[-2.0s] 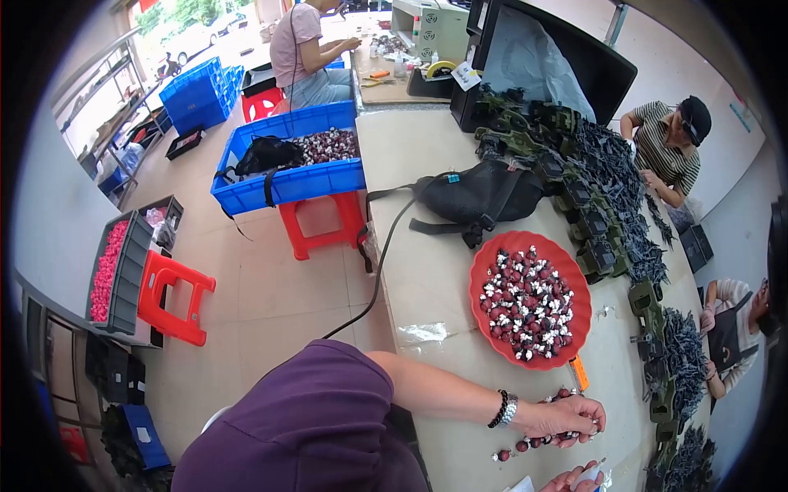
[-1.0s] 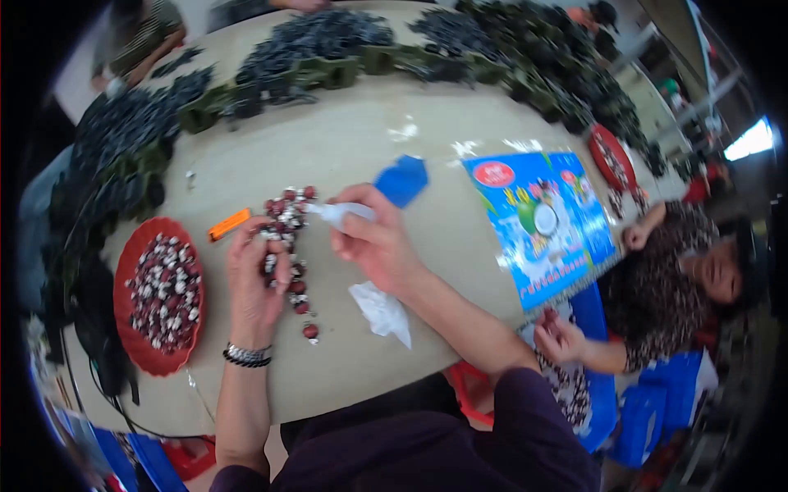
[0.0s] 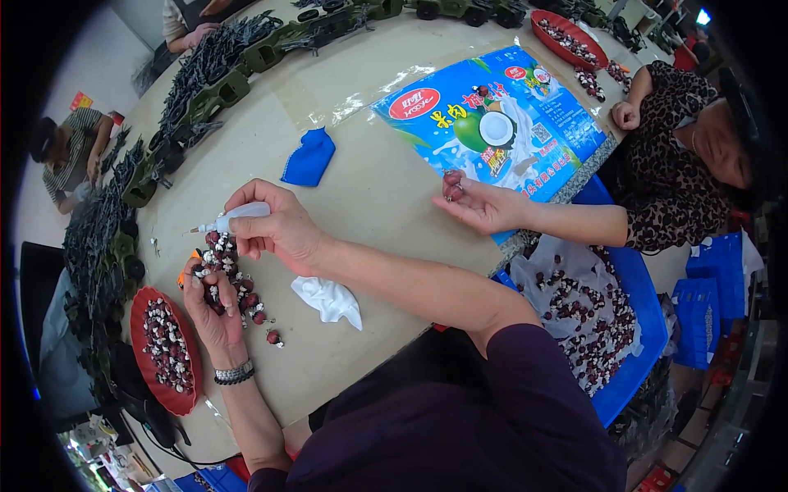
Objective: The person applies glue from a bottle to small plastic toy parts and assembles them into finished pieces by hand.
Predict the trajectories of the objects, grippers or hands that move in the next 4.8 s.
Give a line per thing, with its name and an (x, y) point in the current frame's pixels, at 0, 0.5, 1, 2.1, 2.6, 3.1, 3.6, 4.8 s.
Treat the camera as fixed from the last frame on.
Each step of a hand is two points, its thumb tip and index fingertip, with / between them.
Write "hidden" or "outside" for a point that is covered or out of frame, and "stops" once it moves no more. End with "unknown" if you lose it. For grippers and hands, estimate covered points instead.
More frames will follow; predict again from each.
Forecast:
small white glue bottle: (241, 218) (240, 214) (234, 212) (258, 178) (468, 166) (475, 178) (357, 199) (272, 232)
handful of maroon and white toy parts: (211, 290) (211, 286) (212, 287) (215, 291) (221, 296) (227, 295) (255, 300) (260, 300)
maroon and white toy figurine: (453, 193) (453, 193) (453, 193) (453, 193) (419, 195) (377, 199) (328, 205) (256, 244)
maroon and white toy figurine: (452, 178) (452, 178) (452, 178) (452, 178) (453, 184) (453, 190) (319, 216) (249, 257)
left hand: (194, 277)/(198, 256) (196, 278)/(197, 256) (196, 277)/(198, 258) (196, 275)/(202, 258) (204, 274)/(210, 257) (205, 273)/(219, 262) (242, 272)/(254, 259) (234, 267)/(259, 270)
right hand: (235, 223)/(233, 209) (232, 229)/(229, 208) (227, 231)/(216, 207) (241, 208)/(247, 174) (475, 188)/(452, 178) (463, 197)/(456, 189) (323, 225)/(310, 207) (260, 262)/(243, 253)

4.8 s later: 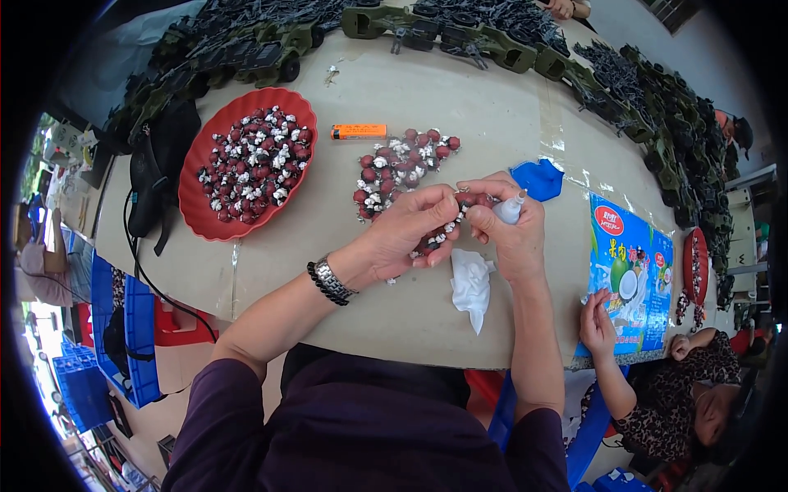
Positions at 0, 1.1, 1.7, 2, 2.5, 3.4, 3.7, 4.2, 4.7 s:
small white glue bottle: (508, 210) (514, 205) (513, 207) (514, 207) (512, 206) (547, 198) (575, 201) (593, 207) (638, 234)
handful of maroon and white toy parts: (435, 237) (435, 235) (435, 236) (437, 236) (436, 237) (433, 234) (428, 232) (423, 227) (420, 218)
maroon and white toy figurine: (484, 200) (484, 196) (486, 198) (487, 198) (486, 199) (524, 181) (560, 172) (595, 176) (648, 206)
maroon and white toy figurine: (465, 200) (459, 199) (461, 200) (461, 201) (460, 201) (453, 199) (448, 196) (441, 192) (433, 184)
left hand: (452, 193)/(456, 216) (446, 187)/(461, 217) (449, 189)/(460, 223) (448, 189)/(462, 223) (446, 188)/(461, 224) (443, 191)/(457, 218) (437, 187)/(451, 210) (431, 186)/(444, 207) (424, 179)/(437, 200)
right hand: (468, 213)/(464, 191) (474, 208)/(468, 175) (477, 210)/(467, 177) (480, 208)/(469, 177) (477, 208)/(468, 177) (523, 184)/(527, 168) (563, 177)/(567, 163) (601, 183)/(600, 172) (652, 217)/(654, 208)

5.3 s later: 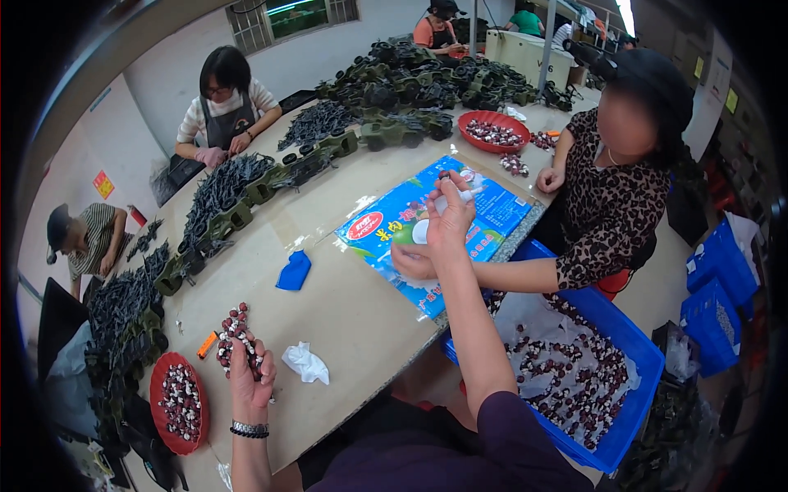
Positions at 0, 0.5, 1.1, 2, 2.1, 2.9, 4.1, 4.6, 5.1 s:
small white glue bottle: (453, 200) (479, 194) (482, 199) (478, 204) (478, 203) (341, 241) (397, 202) (471, 188) (365, 208)
maroon and white toy figurine: (445, 176) (473, 173) (475, 176) (470, 183) (471, 181) hidden hidden hidden hidden
left hand: (232, 337)/(251, 338) (240, 348)/(256, 347) (242, 344)/(260, 344) (239, 350)/(256, 349) (239, 349)/(257, 348) (236, 337)/(256, 335) (233, 348)/(247, 342) (226, 349)/(235, 336) (224, 346)/(241, 338)
right hand: (444, 178)/(452, 171) (471, 177)/(475, 170) (475, 180)/(483, 178) (471, 186)/(478, 183) (471, 185)/(478, 182) (314, 245)/(316, 233) (396, 212)/(394, 195) (472, 203)/(469, 188) (348, 222)/(346, 210)

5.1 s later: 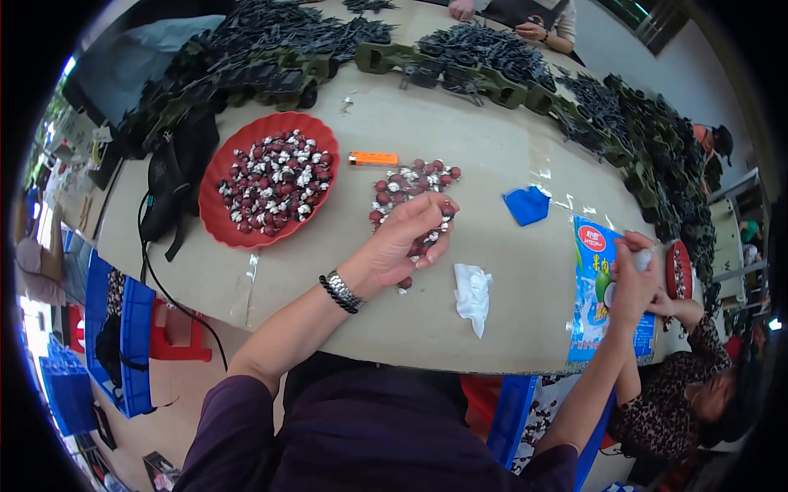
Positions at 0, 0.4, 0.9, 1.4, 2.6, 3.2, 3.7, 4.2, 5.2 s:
small white glue bottle: (640, 260) (495, 201) (508, 215) (499, 226) (493, 226) (510, 215) (522, 208) (563, 212) (563, 212)
handful of maroon and white toy parts: (427, 237) (415, 223) stops
left hand: (436, 202)/(453, 210) (422, 187)/(441, 193) (426, 196)/(441, 196) (429, 203)/(446, 203) (431, 203)/(446, 206) (432, 203)/(447, 207) (430, 201)/(446, 202) (425, 204)/(440, 199) (423, 205)/(438, 202)
right hand: (620, 248)/(626, 238) (480, 209)/(489, 183) (502, 216)/(513, 207) (492, 228)/(504, 217) (486, 227)/(495, 216) unknown

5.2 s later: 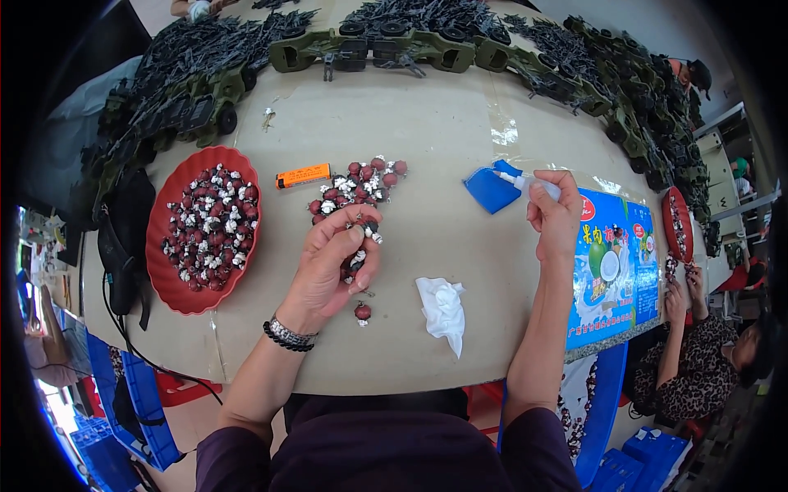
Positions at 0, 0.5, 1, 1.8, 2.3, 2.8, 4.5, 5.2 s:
small white glue bottle: (538, 187) (528, 193) (516, 189) (453, 224) stops
left hand: (358, 228)/(377, 218) (360, 230)/(378, 220) (372, 227)/(389, 218) (377, 236)/(398, 228) stops
right hand: (535, 181)/(537, 174) (525, 187)/(527, 180) (523, 184)/(523, 175) (458, 219)/(460, 210) stops

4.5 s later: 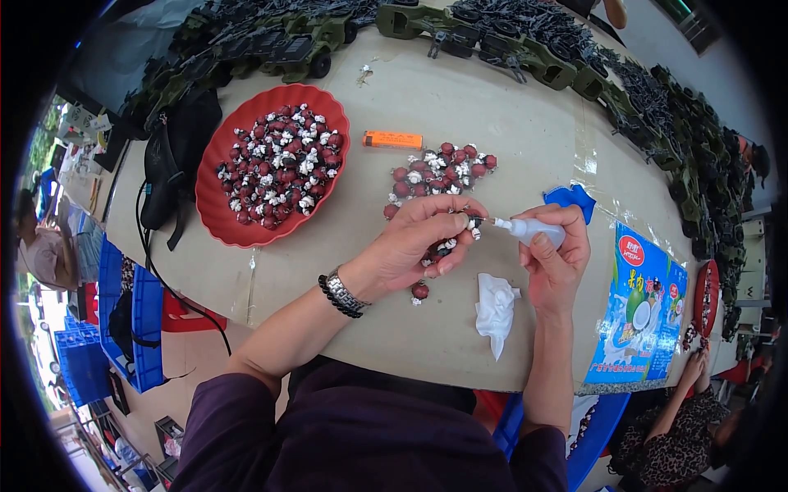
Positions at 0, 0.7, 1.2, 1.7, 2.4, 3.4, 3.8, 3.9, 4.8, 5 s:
small white glue bottle: (536, 231) (536, 232) (535, 231) (538, 230) (515, 251) stops
handful of maroon and white toy parts: hidden (443, 246) (442, 246) (442, 246) (453, 265) stops
right hand: (538, 230)/(545, 222) (539, 231)/(545, 222) (539, 230)/(545, 221) (539, 232)/(548, 218) (494, 241)/(506, 236) (491, 244)/(504, 239) (489, 245)/(505, 243) stops

